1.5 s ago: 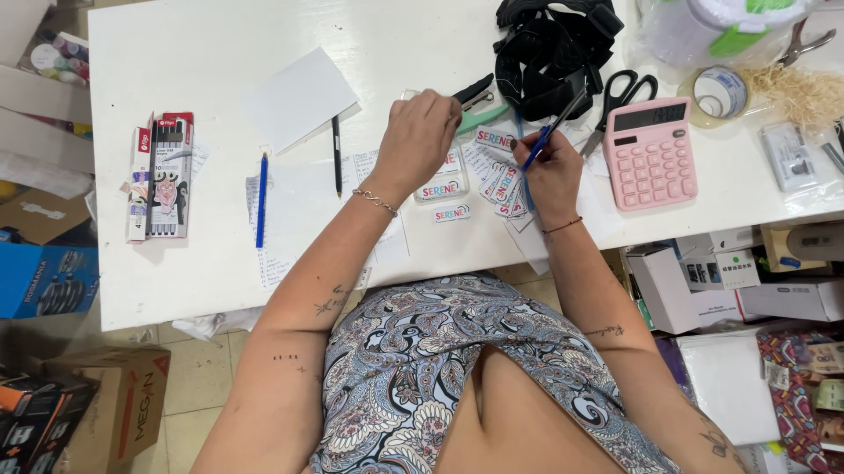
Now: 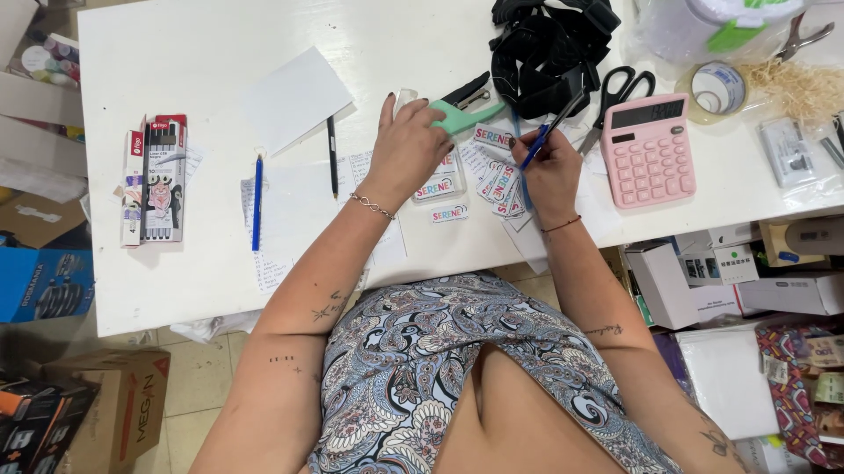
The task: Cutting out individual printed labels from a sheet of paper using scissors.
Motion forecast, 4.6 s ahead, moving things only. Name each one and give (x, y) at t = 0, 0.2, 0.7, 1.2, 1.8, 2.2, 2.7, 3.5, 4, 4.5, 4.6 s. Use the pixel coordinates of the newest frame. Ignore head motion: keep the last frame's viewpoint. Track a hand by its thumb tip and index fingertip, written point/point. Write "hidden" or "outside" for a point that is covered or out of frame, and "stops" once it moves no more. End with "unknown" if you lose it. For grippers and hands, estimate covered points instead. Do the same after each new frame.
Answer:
left hand: (447, 146)/(444, 138) (433, 171)/(439, 163) (437, 170)/(440, 163) (438, 175)/(443, 169) (442, 163)/(442, 160) (436, 177)/(445, 171) (441, 174)/(444, 171) (440, 165)/(441, 162) (438, 174)/(439, 170) (448, 120)/(462, 112) (445, 145)/(448, 144)

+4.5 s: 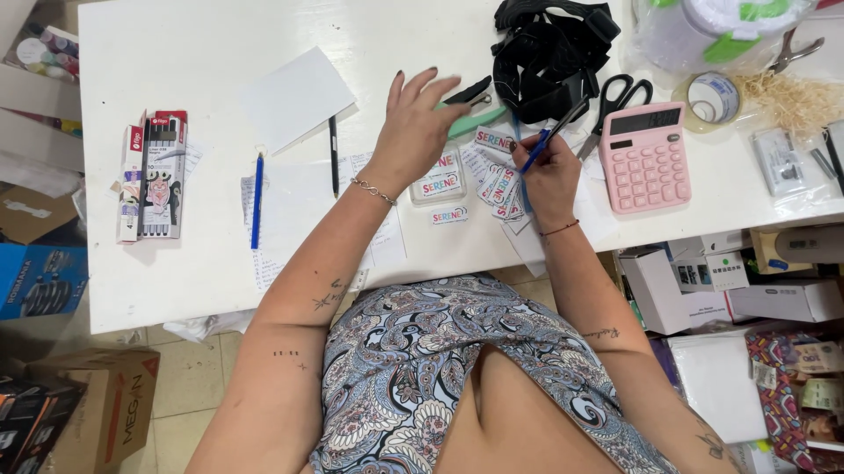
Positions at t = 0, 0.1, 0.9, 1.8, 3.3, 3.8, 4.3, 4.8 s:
blue-handled scissors: (546, 137) (546, 138) (546, 138) (544, 139) (546, 138) (547, 137) (558, 137) (506, 136)
printed SERENE label: (494, 141) (494, 141) (493, 141) (493, 141) (494, 142) (495, 139) (501, 133) (466, 159)
left hand: (453, 120)/(467, 113) (449, 145)/(452, 144) (443, 173)/(442, 169) (438, 175)/(440, 168) (445, 172)/(444, 169) (466, 115)/(465, 116) (421, 128)/(427, 119) (449, 216)/(440, 185)
right hand: (516, 152)/(522, 145) (516, 151)/(522, 145) (511, 146)/(522, 145) (511, 146)/(522, 146) (510, 147)/(521, 146) (516, 149)/(521, 145) (519, 142)/(529, 141) (489, 161)/(502, 156)

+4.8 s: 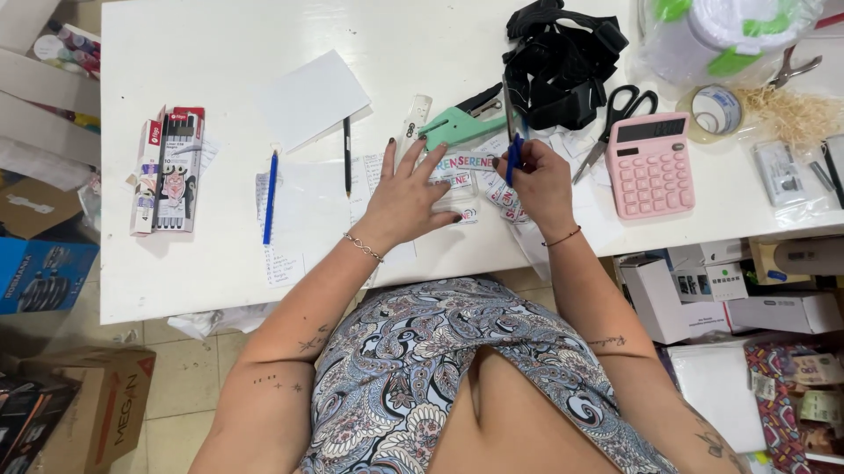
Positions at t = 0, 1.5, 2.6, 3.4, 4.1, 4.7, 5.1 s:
blue-handled scissors: (512, 140) (551, 146) (560, 141) (542, 145) (524, 164) (512, 168) (512, 168)
printed SERENE label: (472, 162) (457, 162) (419, 165) stops
printed SERENE label: hidden hidden hidden (518, 167) (489, 117) stops
left hand: (453, 217)/(445, 187) (453, 207)/(455, 191) (480, 190)/(498, 154) (508, 173)/(517, 138) (488, 134)/(484, 121) stops
right hand: (495, 164)/(507, 159) (525, 169)/(537, 167) (533, 166)/(537, 176) (519, 175)/(528, 167) (509, 188)/(512, 199) (500, 190)/(504, 200) (499, 191)/(505, 199)

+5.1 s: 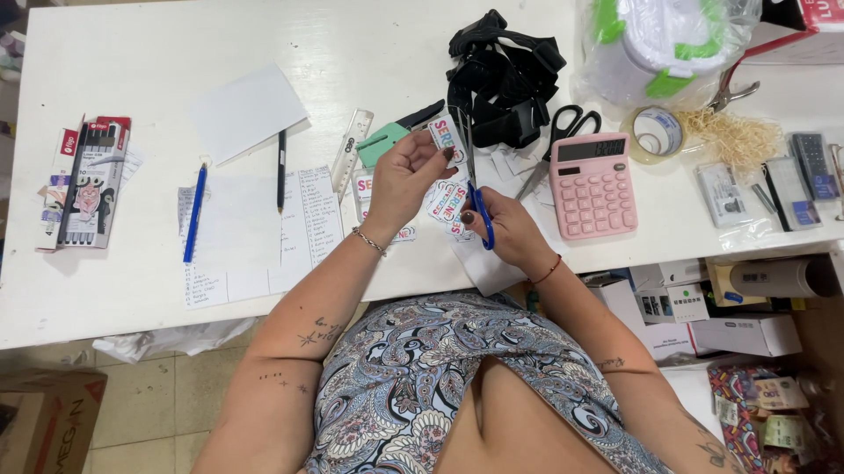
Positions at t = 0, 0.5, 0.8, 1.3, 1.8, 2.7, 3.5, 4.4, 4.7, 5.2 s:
printed SERENE label: (447, 138) (448, 138) (448, 138) (447, 138) (447, 139) (451, 155) (450, 156) (460, 172) stops
left hand: (445, 153)/(441, 141) (446, 153)/(441, 139) (446, 154)/(442, 138) (448, 154)/(443, 138) (450, 154)/(445, 137) (444, 157)/(445, 155) (443, 156)/(444, 153) (450, 160)/(455, 153) (446, 158)/(451, 152) (449, 162)/(455, 159)
right hand: (460, 209)/(467, 217) (462, 211)/(467, 219) (462, 210)/(467, 221) (466, 211)/(475, 223) stops

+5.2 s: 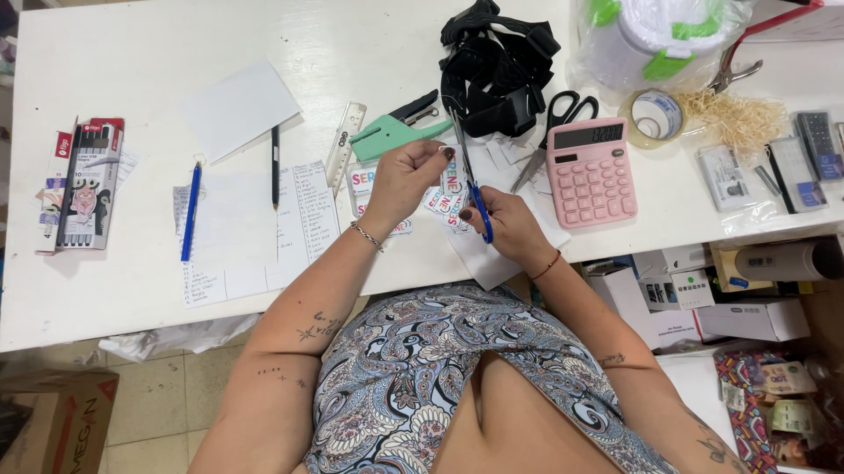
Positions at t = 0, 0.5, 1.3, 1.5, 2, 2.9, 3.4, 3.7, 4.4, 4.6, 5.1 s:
printed SERENE label: (450, 167) (439, 166) (440, 168) (442, 168) (447, 167) (428, 151) stops

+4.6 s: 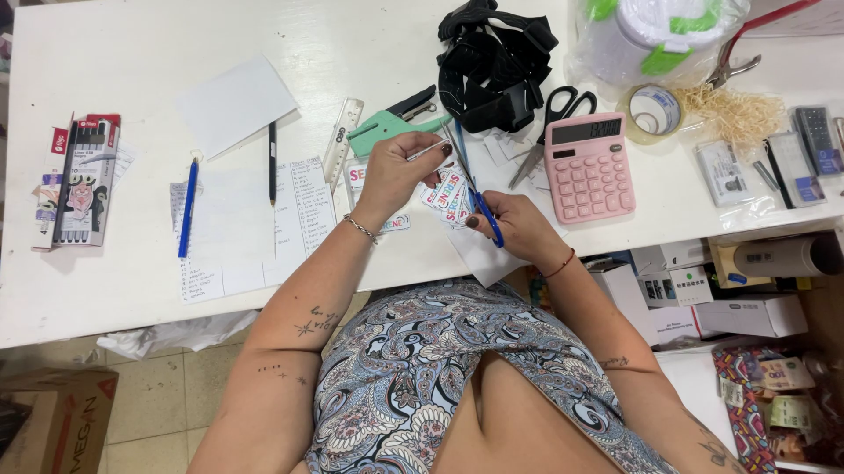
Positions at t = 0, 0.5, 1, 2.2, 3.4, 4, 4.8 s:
printed SERENE label: (426, 151) (425, 150) (424, 149) (437, 157) (436, 151) (433, 141) (434, 132)
left hand: (441, 152)/(442, 145) (442, 151)/(440, 144) (439, 150)/(438, 143) (446, 163)/(445, 148) (447, 156)/(443, 139) (442, 149)/(434, 132) (440, 143)/(432, 130)

